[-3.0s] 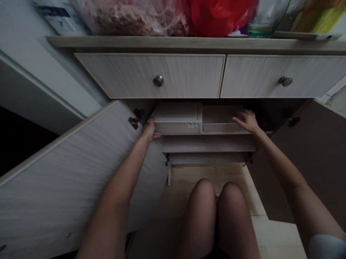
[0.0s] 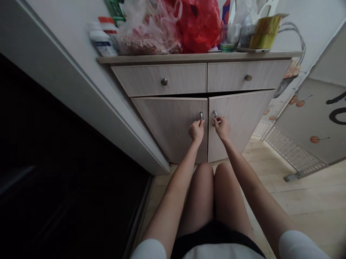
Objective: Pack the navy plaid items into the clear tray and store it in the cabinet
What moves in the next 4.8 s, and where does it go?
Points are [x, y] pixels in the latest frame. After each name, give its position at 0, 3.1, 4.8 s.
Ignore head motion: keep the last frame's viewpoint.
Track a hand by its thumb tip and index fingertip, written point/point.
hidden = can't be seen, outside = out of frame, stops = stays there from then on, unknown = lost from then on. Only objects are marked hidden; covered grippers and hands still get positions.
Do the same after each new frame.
light wood cabinet door: [174, 129] [173, 126] [142, 157]
light wood cabinet door: [237, 124] [236, 122] [273, 144]
left hand: [203, 121]/[204, 125] [199, 113]/[201, 124] [123, 177]/[124, 178]
right hand: [214, 116]/[214, 120] [216, 112]/[215, 117] [294, 158]/[291, 158]

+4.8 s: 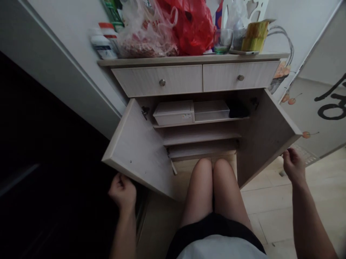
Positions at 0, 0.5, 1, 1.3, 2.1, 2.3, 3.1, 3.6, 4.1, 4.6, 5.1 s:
light wood cabinet door: [142, 155] [126, 157] [115, 152] stops
light wood cabinet door: [265, 138] [281, 138] [285, 134] stops
clear plastic tray: [211, 111] [211, 111] [211, 111] [211, 111] [216, 110] [218, 119] [210, 154] stops
navy plaid folded umbrella: hidden hidden hidden hidden hidden hidden hidden hidden [230, 107] [228, 110] [216, 147]
left hand: [125, 173]/[126, 174] [102, 179]/[103, 183] [163, 151]/[162, 145] [193, 120]/[194, 121] [202, 116]/[202, 118] [201, 127]/[201, 128] [188, 166]/[191, 163] [187, 158]/[191, 160] [185, 159]/[193, 163] [185, 159]/[191, 161] [185, 157]/[190, 157]
right hand: [283, 150]/[281, 151] [306, 147]/[311, 153] [325, 143]/[320, 137] [236, 114]/[234, 114] [237, 112]/[237, 114] [243, 123]/[242, 125] [237, 160]/[236, 163] [228, 135]/[229, 133] [228, 113]/[231, 111] [228, 114]/[233, 112] [230, 148]/[226, 143]

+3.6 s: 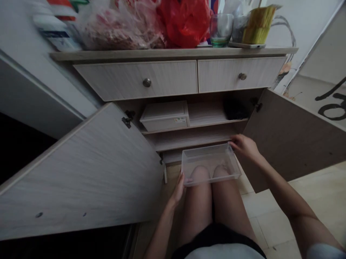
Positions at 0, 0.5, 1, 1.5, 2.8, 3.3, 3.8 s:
navy plaid folded umbrella: hidden [229, 108] [226, 112] [216, 158] [207, 154] stops
dark plaid folded umbrella: hidden hidden hidden hidden [234, 110] [234, 109] [224, 117]
right hand: [229, 142]/[229, 139] [227, 115]/[229, 112] [227, 116]/[232, 114] [233, 159]/[228, 152] [227, 123]/[229, 119] [234, 117]/[237, 111] [229, 122]/[231, 117]

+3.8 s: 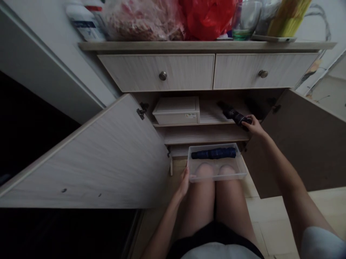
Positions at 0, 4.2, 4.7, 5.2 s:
white plastic box case: [177, 110] [177, 110] [177, 111] [178, 122]
dark plaid folded umbrella: [236, 117] [216, 162] stops
right hand: [241, 122]/[244, 117] [238, 158]/[232, 154] [239, 159]/[233, 156] [239, 159]/[234, 156]

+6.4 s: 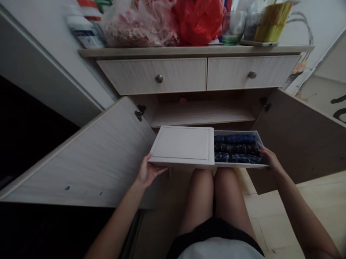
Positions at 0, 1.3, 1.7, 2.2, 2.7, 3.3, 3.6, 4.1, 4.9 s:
white plastic box case: [184, 146] [207, 146] [208, 126] [206, 119] [207, 121] [206, 114] [204, 113] [203, 109] [203, 104]
right hand: [258, 150]/[254, 144] [234, 156]/[231, 146] [232, 128]/[227, 126] [228, 117]/[224, 120] [207, 127]/[209, 117] [217, 123]/[217, 116] [217, 118]/[217, 114] [215, 110]/[215, 108] [212, 103]/[215, 102]

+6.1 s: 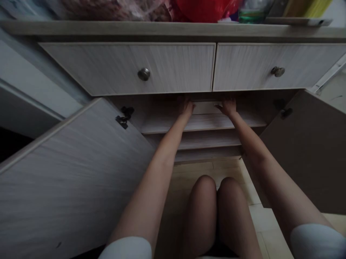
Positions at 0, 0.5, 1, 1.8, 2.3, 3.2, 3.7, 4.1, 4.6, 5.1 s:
light wood cabinet door: [75, 183] [75, 183] [91, 182] [162, 148] [168, 139] [167, 134] [167, 134] [168, 135] [164, 148] [164, 148]
light wood cabinet door: [308, 153] [308, 153] [313, 154] [266, 139] [249, 132] [249, 129] [250, 130] [251, 132] [264, 145] [264, 145]

